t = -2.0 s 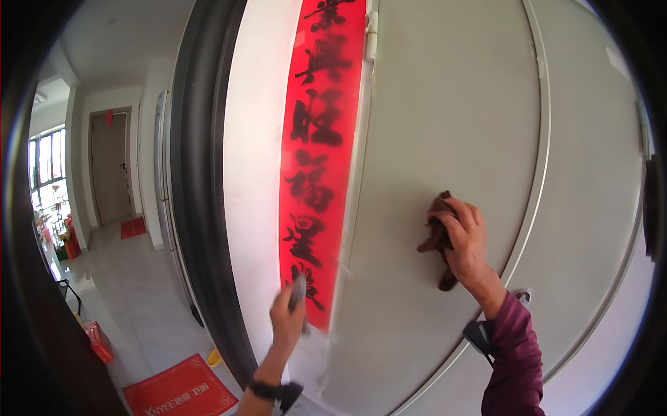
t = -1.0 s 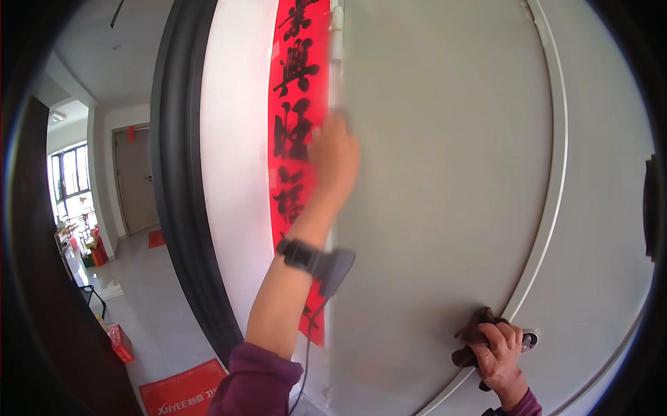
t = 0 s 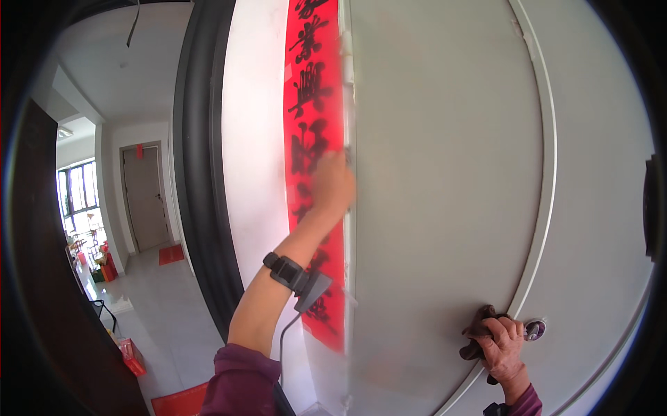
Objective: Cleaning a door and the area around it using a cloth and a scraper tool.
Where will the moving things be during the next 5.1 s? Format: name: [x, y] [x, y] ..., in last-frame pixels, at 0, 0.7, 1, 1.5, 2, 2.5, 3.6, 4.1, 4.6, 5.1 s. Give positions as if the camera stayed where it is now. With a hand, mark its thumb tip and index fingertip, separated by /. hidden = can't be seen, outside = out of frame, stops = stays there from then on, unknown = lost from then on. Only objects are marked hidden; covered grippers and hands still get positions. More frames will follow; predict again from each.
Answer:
dark brown cloth: [480, 333] [475, 345] [475, 344] [476, 341] [475, 342] [470, 339] [448, 201] [476, 230] [473, 231] [421, 207]
grey steel wool scrubber: [347, 157] [346, 93] [348, 93] [347, 93] [350, 105] [345, 153] [347, 109] [354, 98] [348, 86] [361, 283]
left hand: [342, 167]/[343, 152] [344, 106]/[346, 94] [345, 109]/[348, 97] [344, 108]/[345, 100] [346, 115]/[348, 105] [338, 172]/[341, 150] [339, 131]/[340, 111] [349, 108]/[351, 99] [344, 101]/[345, 93] [349, 294]/[359, 278]
right hand: [481, 343]/[475, 334] [474, 357]/[473, 350] [474, 358]/[474, 350] [472, 357]/[473, 345] [470, 357]/[471, 344] [465, 356]/[464, 339] [457, 211]/[445, 196] [483, 244]/[478, 231] [482, 245]/[475, 231] [431, 213]/[415, 195]

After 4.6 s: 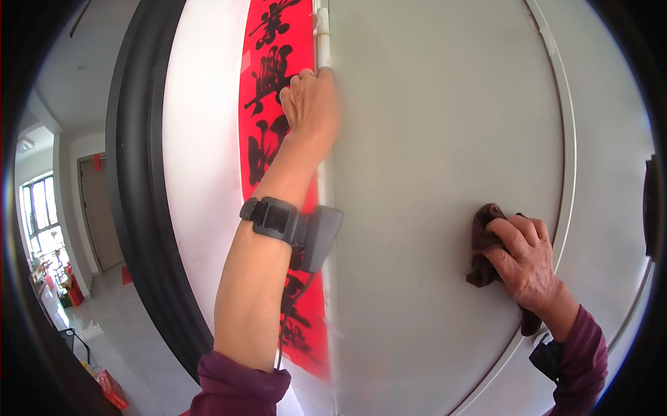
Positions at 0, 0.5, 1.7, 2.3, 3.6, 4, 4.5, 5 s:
dark brown cloth: [486, 245] [433, 225] [344, 280] [370, 338] [368, 380] [363, 415] outside outside
grey steel wool scrubber: [327, 73] [352, 311] outside outside outside hidden hidden hidden
left hand: [321, 91]/[323, 81] [339, 324]/[350, 307] outside outside outside unknown
right hand: [496, 260]/[490, 246] [444, 230]/[427, 210] [360, 293]/[344, 278] [376, 342]/[360, 327] [385, 388]/[365, 378] outside/[368, 415] outside outside

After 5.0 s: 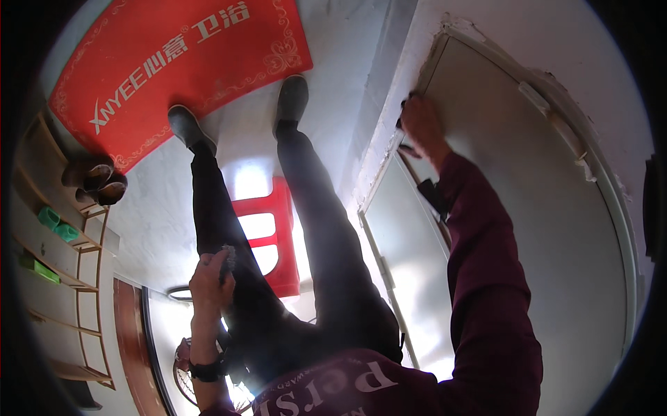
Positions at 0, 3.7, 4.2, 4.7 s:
grey steel wool scrubber: [227, 264] [407, 139] [427, 137] [447, 79]
left hand: [223, 275]/[221, 253] [400, 151]/[403, 142] [418, 135]/[422, 127] [436, 72]/[442, 63]

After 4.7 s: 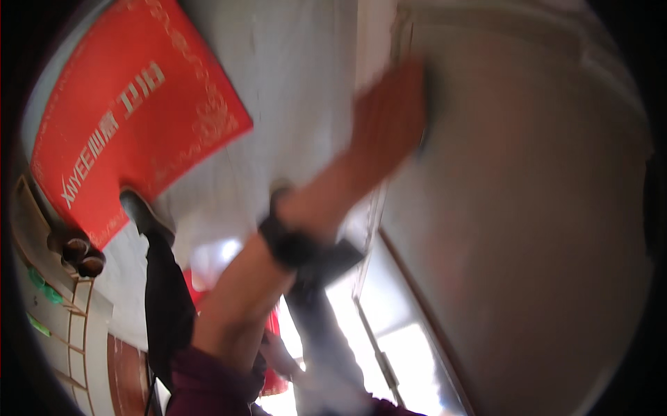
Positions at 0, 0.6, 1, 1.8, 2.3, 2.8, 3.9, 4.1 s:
dark brown cloth: hidden hidden [234, 339] [378, 235] [455, 60] [381, 266] [369, 321] [372, 268]
grey steel wool scrubber: [426, 104] [364, 223] [309, 256] [205, 313] [237, 320] [215, 318] [227, 328] [233, 320]
left hand: [407, 97]/[414, 80] [362, 212]/[365, 204] [361, 271]/[362, 264] [203, 308]/[200, 296] [229, 313]/[225, 300] [209, 311]/[206, 297] [230, 328]/[227, 315] [234, 321]/[231, 308]
right hand: [248, 343]/[245, 327] [243, 348]/[238, 337] [238, 353]/[234, 340] [339, 258]/[342, 250] [441, 39]/[439, 19] [378, 282]/[377, 278] [368, 319]/[370, 317] [372, 276]/[374, 274]

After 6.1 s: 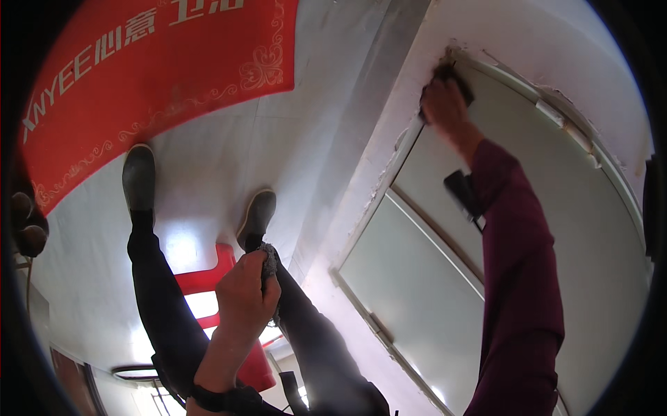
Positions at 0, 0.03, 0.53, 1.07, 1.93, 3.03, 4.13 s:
dark brown cloth: [450, 83] [447, 81] [409, 167] [389, 191] [358, 223] [346, 251] [324, 320]
grey steel wool scrubber: [268, 266] [266, 267] [269, 262] [270, 273] [273, 283] [271, 280] [206, 343]
left hand: [267, 277]/[263, 261] [266, 277]/[263, 260] [267, 274]/[263, 255] [268, 282]/[266, 266] [271, 284]/[270, 267] [270, 289]/[272, 268] [205, 345]/[207, 324]
right hand: [422, 122]/[424, 117] [423, 120]/[424, 116] [394, 188]/[395, 185] [375, 219]/[376, 217] [343, 252]/[345, 255] [335, 278]/[338, 277] [324, 330]/[321, 322]

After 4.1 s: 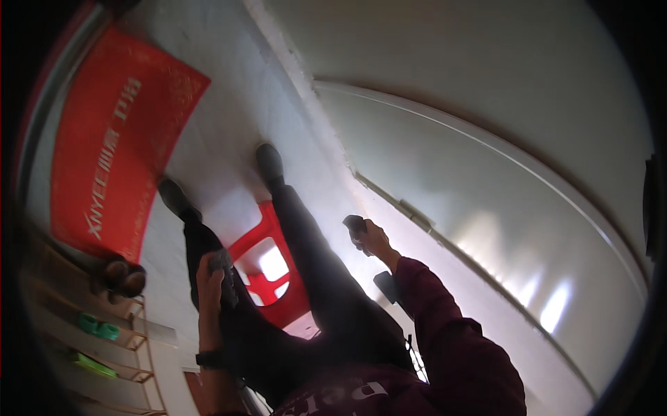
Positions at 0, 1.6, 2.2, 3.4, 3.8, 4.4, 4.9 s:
dark brown cloth: [355, 226] [403, 336] [363, 318] [363, 328] [359, 320] [370, 310] [372, 306]
grey steel wool scrubber: [222, 270] hidden [397, 346] [580, 357] [580, 341] [563, 327] [548, 313]
left hand: [220, 272]/[220, 257] [336, 388]/[351, 351] [393, 357]/[394, 334] [581, 353]/[578, 360] [584, 339]/[579, 342] [570, 325]/[564, 328] [562, 309]/[555, 314]
right hand: [357, 236]/[356, 230] [401, 342]/[413, 318] [382, 321]/[371, 296] [371, 329]/[370, 320] [368, 320]/[365, 311] [376, 313]/[373, 303] [378, 311]/[374, 298]

